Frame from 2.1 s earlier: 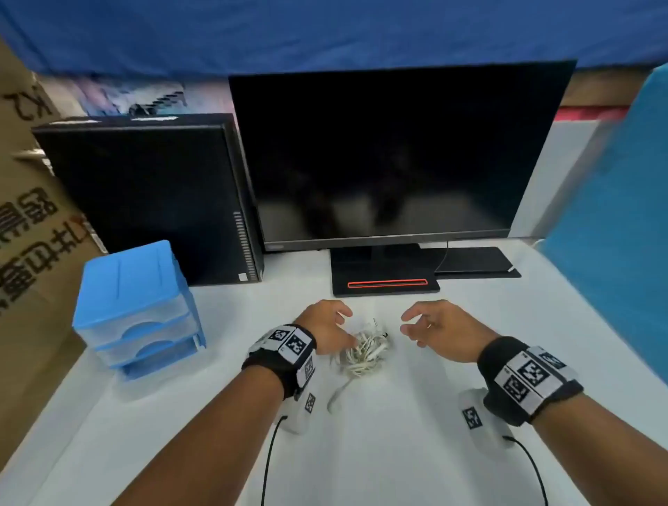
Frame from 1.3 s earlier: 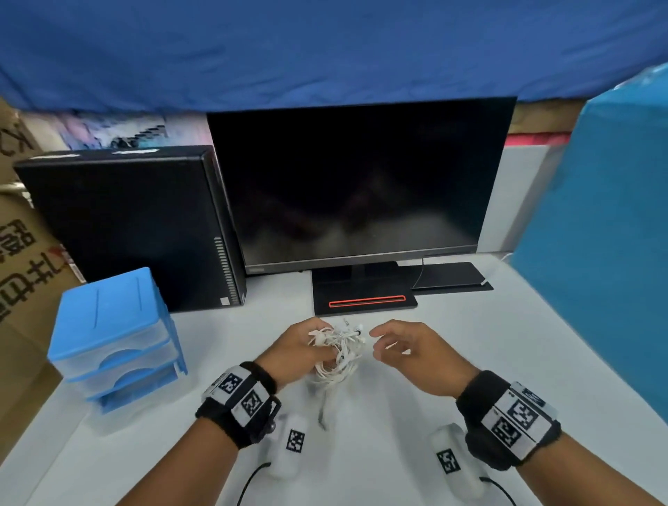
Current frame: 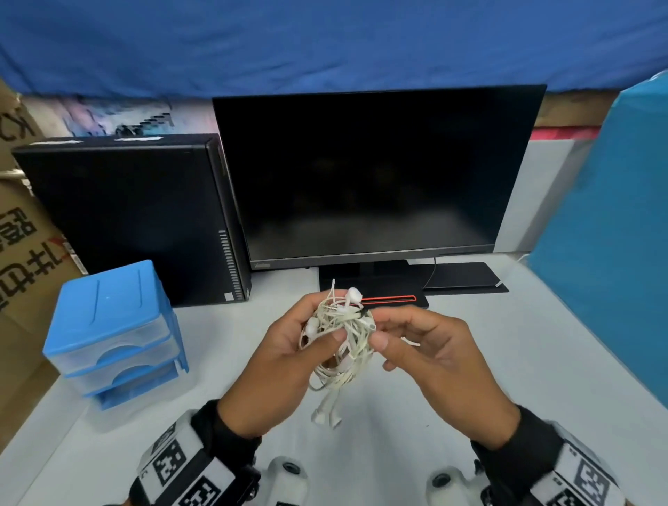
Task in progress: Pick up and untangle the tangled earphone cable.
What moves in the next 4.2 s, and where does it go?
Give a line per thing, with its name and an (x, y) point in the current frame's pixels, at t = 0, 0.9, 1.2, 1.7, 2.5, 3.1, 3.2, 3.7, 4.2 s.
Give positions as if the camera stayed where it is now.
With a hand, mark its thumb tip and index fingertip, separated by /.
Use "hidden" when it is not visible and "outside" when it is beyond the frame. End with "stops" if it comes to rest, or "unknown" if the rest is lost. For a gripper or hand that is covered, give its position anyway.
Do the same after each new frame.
tangled white earphones: (341, 336) (344, 372) (342, 367) (351, 372) (341, 367) (329, 347) (328, 345) (347, 362) (336, 350)
left hand: (340, 335)/(354, 300) (343, 356)/(364, 337) (342, 350)/(383, 333) (345, 363)/(370, 340) (338, 360)/(366, 327) (326, 339)/(335, 310) (327, 338)/(332, 307) (341, 374)/(344, 321) (343, 359)/(334, 319)
right hand: (382, 345)/(367, 323) (368, 349)/(352, 337) (365, 365)/(362, 342) (369, 346)/(366, 332) (402, 310)/(399, 313) (385, 351)/(376, 332) (386, 355)/(375, 336) (391, 329)/(386, 328) (382, 338)/(379, 341)

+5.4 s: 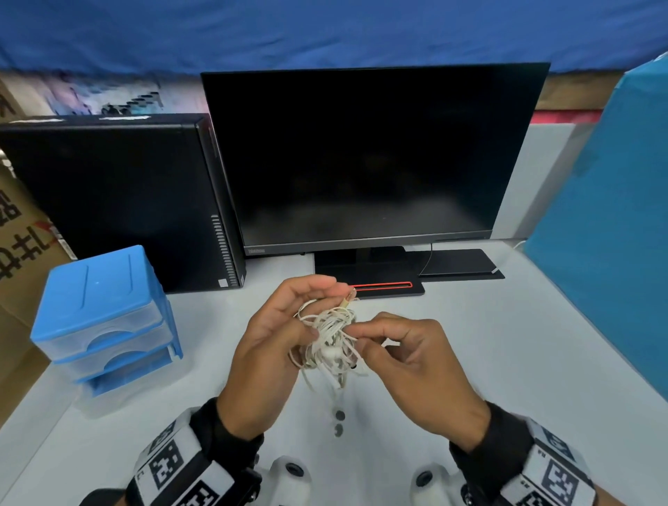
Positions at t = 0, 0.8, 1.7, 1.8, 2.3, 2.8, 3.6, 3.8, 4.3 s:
tangled white earphones: (331, 339) (336, 372) (302, 418) (305, 418) (313, 419) (318, 387) (337, 358) (335, 360) (332, 363)
left hand: (314, 344)/(336, 290) (340, 328)/(346, 315) (339, 319)/(355, 327) (342, 322)/(354, 326) (344, 340)/(342, 314) (323, 394)/(298, 390) (324, 352)/(314, 352) (325, 353)/(313, 353) (333, 360)/(301, 364)
right hand: (354, 341)/(339, 337) (345, 345)/(346, 342) (362, 328)/(361, 344) (358, 343)/(356, 333) (348, 353)/(342, 368) (343, 361)/(336, 361) (352, 350)/(340, 338) (350, 361)/(336, 343) (356, 360)/(353, 357)

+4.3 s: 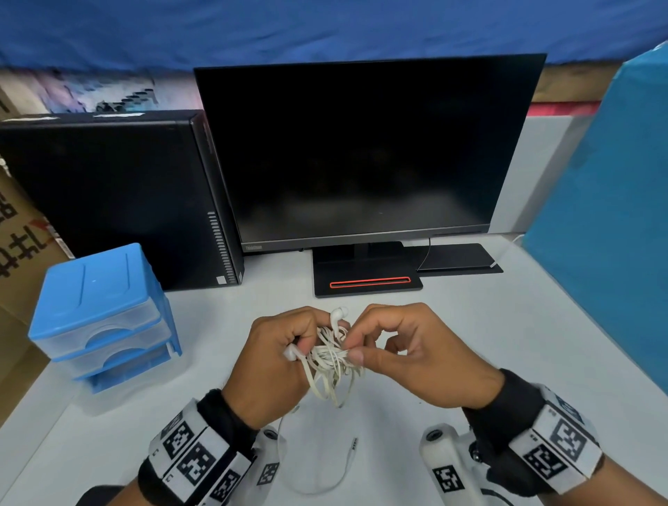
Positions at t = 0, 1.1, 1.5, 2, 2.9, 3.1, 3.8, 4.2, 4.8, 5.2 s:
tangled white earphones: (328, 358) (336, 364) (335, 360) (332, 362) (322, 332) (324, 337) (332, 338) (327, 336) (312, 326) (291, 307)
left hand: (329, 354)/(297, 359) (313, 357)/(301, 359) (306, 356)/(299, 359) (303, 358)/(298, 360) (316, 339)/(321, 316) (312, 338)/(328, 311) (317, 327)/(332, 320) (316, 322)/(328, 316) (302, 328)/(316, 306) (281, 297)/(292, 281)
right hand: (352, 354)/(348, 351) (347, 343)/(339, 339) (353, 344)/(341, 341) (359, 368)/(375, 365) (382, 308)/(376, 295) (375, 315)/(370, 309) (370, 326)/(359, 315) (358, 339)/(348, 332) (394, 314)/(406, 322) (404, 321)/(411, 318)

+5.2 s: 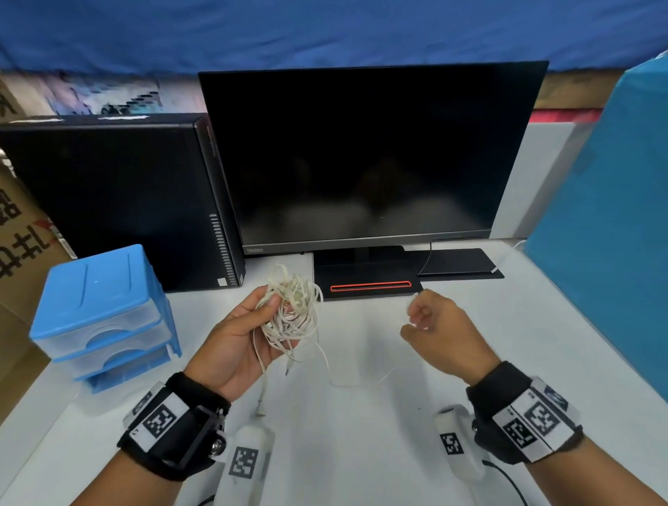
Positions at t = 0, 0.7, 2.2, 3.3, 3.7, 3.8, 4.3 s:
tangled white earphones: (291, 311) (324, 304) (339, 315) (335, 319) (353, 342) (357, 346) (361, 371)
left hand: (281, 300)/(293, 285) (298, 300)/(321, 286) (319, 319)/(338, 293) (328, 326)/(337, 287) (339, 344)/(347, 325) (343, 346)/(345, 332) (342, 366)/(344, 375)
right hand: (404, 326)/(411, 323) (359, 328)/(351, 330) (345, 350)/(350, 350) (341, 351)/(350, 346) (377, 302)/(370, 296) (377, 303)/(365, 293) (366, 348)/(357, 345)

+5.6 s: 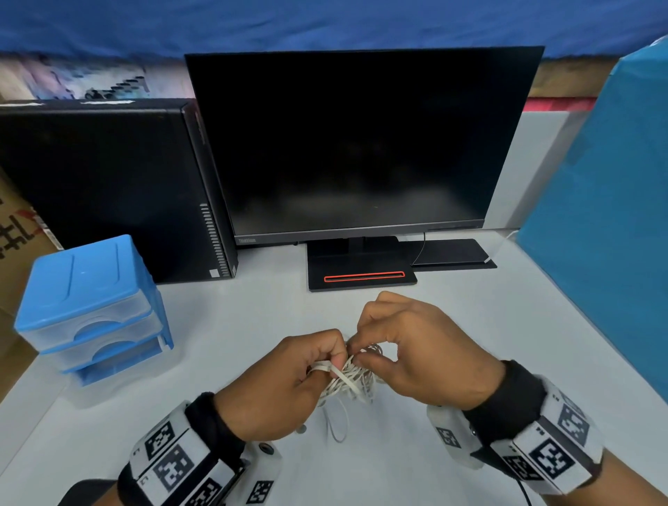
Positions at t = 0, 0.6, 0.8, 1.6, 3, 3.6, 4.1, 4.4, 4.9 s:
tangled white earphones: (348, 376) (346, 359) (349, 364) (341, 362) (340, 379) (330, 360) (293, 323) (297, 327) (319, 327)
left hand: (322, 366)/(337, 380) (318, 359)/(317, 360) (323, 360)/(321, 362) (318, 354)/(313, 355) (325, 358)/(318, 360) (307, 336)/(292, 340) (284, 307)/(299, 295) (291, 304)/(305, 296) (314, 313)/(323, 299)
right hand: (354, 361)/(347, 359) (373, 324)/(357, 306) (361, 314)/(357, 318) (424, 274)/(418, 264) (345, 339)/(339, 342) (407, 288)/(403, 294) (364, 306)/(362, 309) (339, 319)/(335, 322) (344, 317)/(348, 323)

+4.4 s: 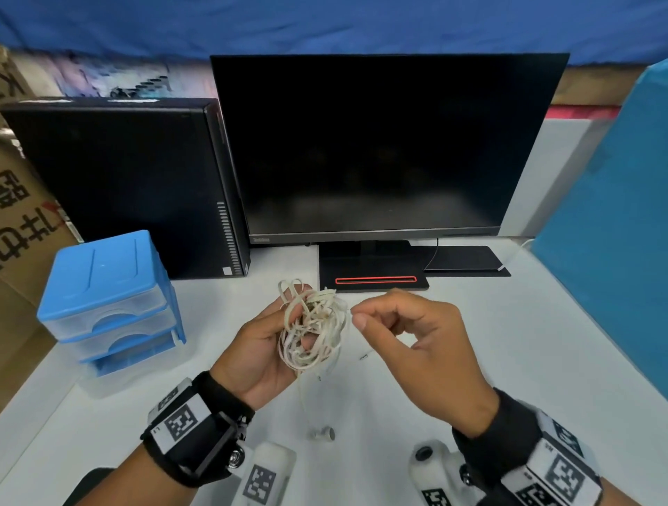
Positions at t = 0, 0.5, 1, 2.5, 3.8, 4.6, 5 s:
tangled white earphones: (313, 328) (334, 329) (333, 330) (324, 344) (299, 308) (318, 312) (345, 341)
left hand: (309, 304)/(320, 297) (331, 314)/(339, 301) (324, 309)/(334, 306) (336, 339)/(328, 323) (288, 298)/(282, 298) (312, 304)/(295, 305) (350, 331)/(336, 329)
right hand: (355, 322)/(351, 324) (359, 320)/(364, 326) (352, 328)/(344, 321) (345, 341)/(338, 323) (372, 347)/(367, 343) (376, 301)/(375, 280) (353, 337)/(353, 333)

